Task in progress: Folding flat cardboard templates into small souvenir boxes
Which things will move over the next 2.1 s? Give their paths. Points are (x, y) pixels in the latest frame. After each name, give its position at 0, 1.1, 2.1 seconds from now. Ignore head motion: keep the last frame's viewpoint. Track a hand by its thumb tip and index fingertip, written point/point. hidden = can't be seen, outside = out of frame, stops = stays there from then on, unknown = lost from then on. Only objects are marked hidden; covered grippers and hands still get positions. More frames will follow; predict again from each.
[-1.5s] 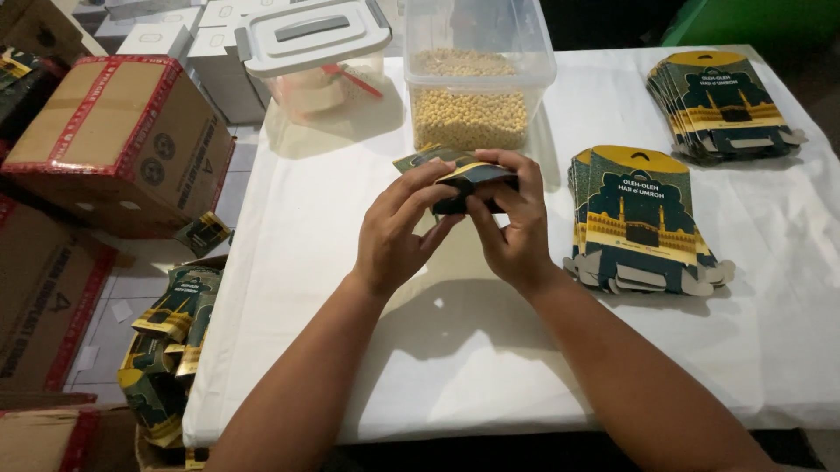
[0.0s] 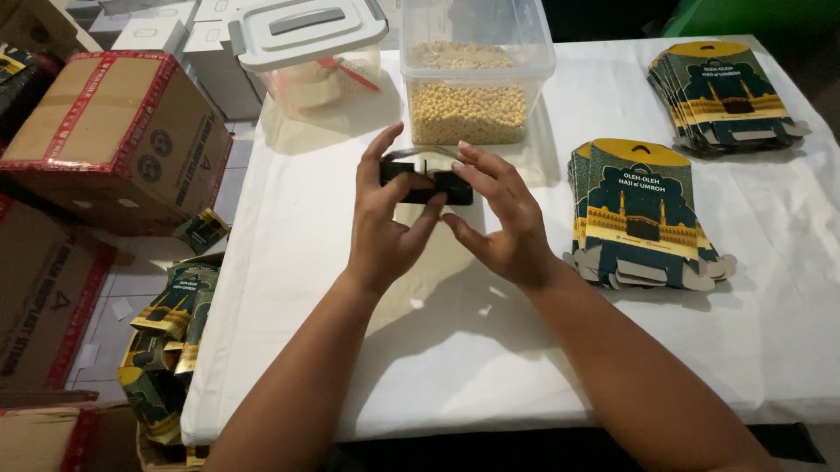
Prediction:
dark green and yellow souvenir box: (427, 180) (437, 180) (454, 199)
left hand: (441, 199)/(431, 190) (447, 239)/(394, 131) (472, 240)/(439, 202)
right hand: (444, 211)/(455, 166) (456, 248)/(460, 198) (459, 210)/(468, 156)

